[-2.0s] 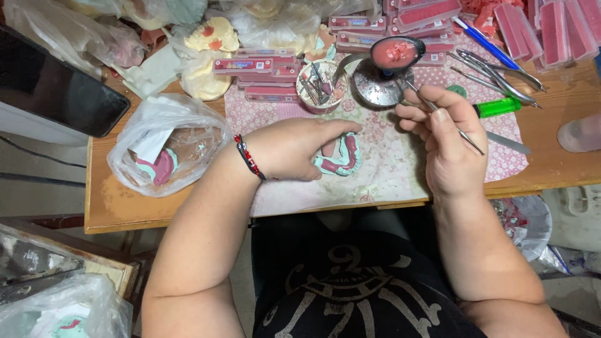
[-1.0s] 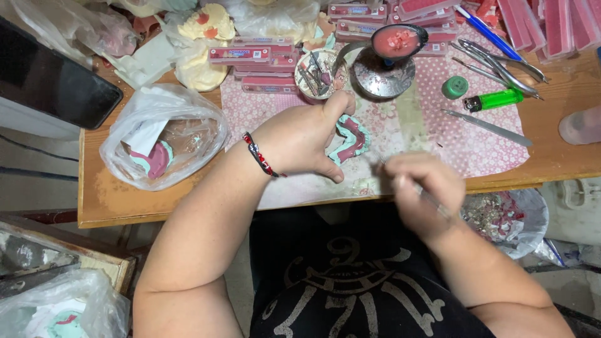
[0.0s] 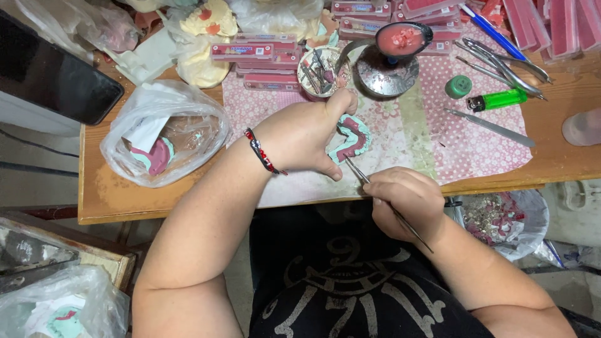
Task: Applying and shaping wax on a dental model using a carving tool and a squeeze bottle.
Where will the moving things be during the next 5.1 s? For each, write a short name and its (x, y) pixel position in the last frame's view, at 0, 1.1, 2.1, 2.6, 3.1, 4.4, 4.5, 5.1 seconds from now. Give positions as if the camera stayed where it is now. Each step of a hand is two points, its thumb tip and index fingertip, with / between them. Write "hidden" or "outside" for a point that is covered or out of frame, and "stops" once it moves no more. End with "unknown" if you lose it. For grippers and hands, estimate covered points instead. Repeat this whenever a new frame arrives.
teal dental model with pink wax: (350, 138) (353, 138) (359, 132) (355, 93) (361, 99) (338, 75) (332, 69) (340, 85)
metal wax spatula: (495, 76) (495, 76) (495, 76) (495, 76) (495, 76) (539, 62) (580, 60) (459, 90)
left hand: (339, 179)/(343, 113) (340, 182)/(347, 111) (352, 178)/(361, 108) (356, 142)/(356, 60) (357, 153)/(365, 61) (347, 127)/(326, 10) (344, 121)/(322, 8) (346, 133)/(344, 42)
right hand: (373, 193)/(363, 193) (535, 59)/(537, 49) (464, 122)/(463, 131) (450, 137)/(448, 143) (497, 87)/(493, 82) (540, 60)/(528, 68) (553, 64)/(560, 68) (444, 83)/(419, 91)

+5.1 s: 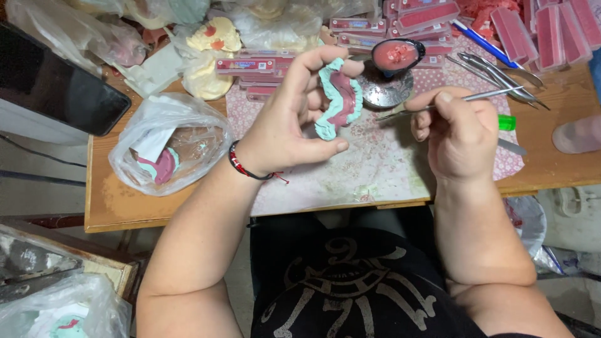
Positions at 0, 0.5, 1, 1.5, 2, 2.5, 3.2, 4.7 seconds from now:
teal dental model with pink wax: (339, 99) (355, 116) (361, 108) (365, 141) (366, 159) (358, 157) stops
metal wax spatula: (451, 102) (453, 80) (461, 81) (473, 87) (449, 106) (427, 143) stops
left hand: (345, 144)/(343, 60) (353, 159)/(375, 83) (360, 149)/(375, 71) (354, 174)/(382, 113) (357, 188)/(391, 129) (332, 182)/(380, 134) stops
right hand: (437, 96)/(414, 103) (454, 81)/(441, 72) (467, 72)/(441, 71) (462, 81)/(450, 79) (441, 148)/(437, 95) (401, 112)/(407, 80) (403, 108)/(413, 102) (407, 99)/(421, 99)

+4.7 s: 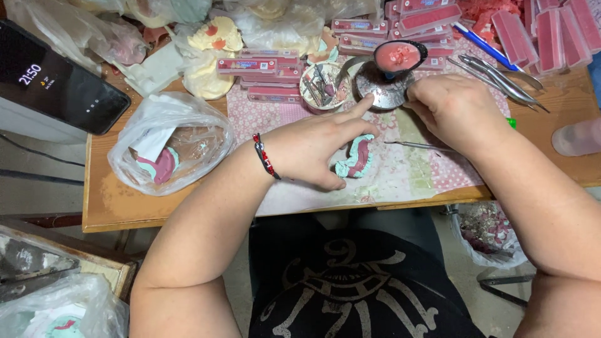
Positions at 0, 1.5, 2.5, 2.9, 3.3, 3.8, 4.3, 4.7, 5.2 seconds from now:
right hand: (406, 102)/(420, 102) (391, 118)/(423, 77) (413, 115)/(419, 68) (393, 111)/(390, 93) (392, 111)/(395, 102) (394, 117)/(407, 107) (398, 112)/(402, 106) (381, 120)/(387, 89) (378, 117)/(388, 105)

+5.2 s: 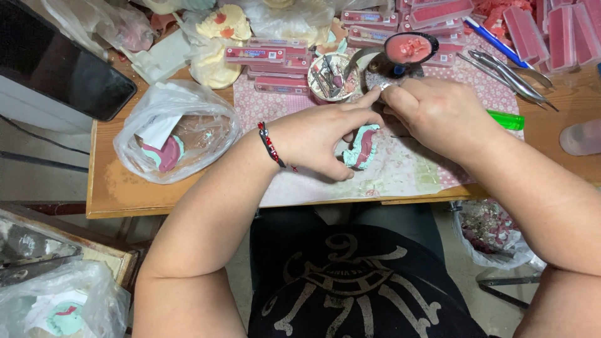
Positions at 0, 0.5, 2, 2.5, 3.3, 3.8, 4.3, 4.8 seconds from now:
teal dental model with pink wax: (362, 146) (361, 147) (364, 113) (351, 81) (358, 87) (360, 89) (359, 95) (355, 83)
metal wax spatula: (437, 138) (437, 138) (446, 143) (498, 138) (474, 77) (482, 65) stops
left hand: (342, 175)/(379, 132) (341, 175)/(383, 131) (356, 153)/(381, 81) (353, 125)/(352, 38) (356, 130)/(363, 48) (356, 125)/(375, 53) (359, 132)/(385, 56) (358, 116)/(373, 43)
right hand: (386, 110)/(396, 98) (394, 114)/(409, 109) (450, 153)/(461, 148) (484, 152)/(454, 132) (466, 77)/(448, 74) (466, 63)/(455, 70) (476, 70)/(458, 72) (472, 72)/(457, 73)

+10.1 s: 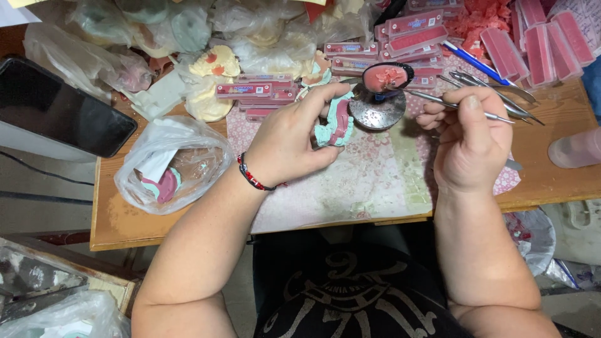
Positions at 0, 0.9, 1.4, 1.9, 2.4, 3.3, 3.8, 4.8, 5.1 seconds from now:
teal dental model with pink wax: (335, 121) (338, 121) (340, 130) stops
metal wax spatula: (453, 105) (451, 113) (419, 140) (418, 143) (466, 109) (459, 103) (458, 103) (448, 103) (439, 125)
left hand: (329, 151)/(344, 90) (331, 152)/(348, 92) (327, 158)/(357, 102) (327, 157)/(358, 102) (329, 159)/(356, 106) (337, 164)/(351, 107) stops
right hand: (468, 97)/(452, 98) (460, 109)/(447, 107) (422, 140)/(413, 134) (422, 143)/(414, 136) (496, 105)/(472, 106) (475, 98)/(460, 96) (475, 99)/(459, 95) (460, 96)/(445, 96) (451, 121)/(436, 117)

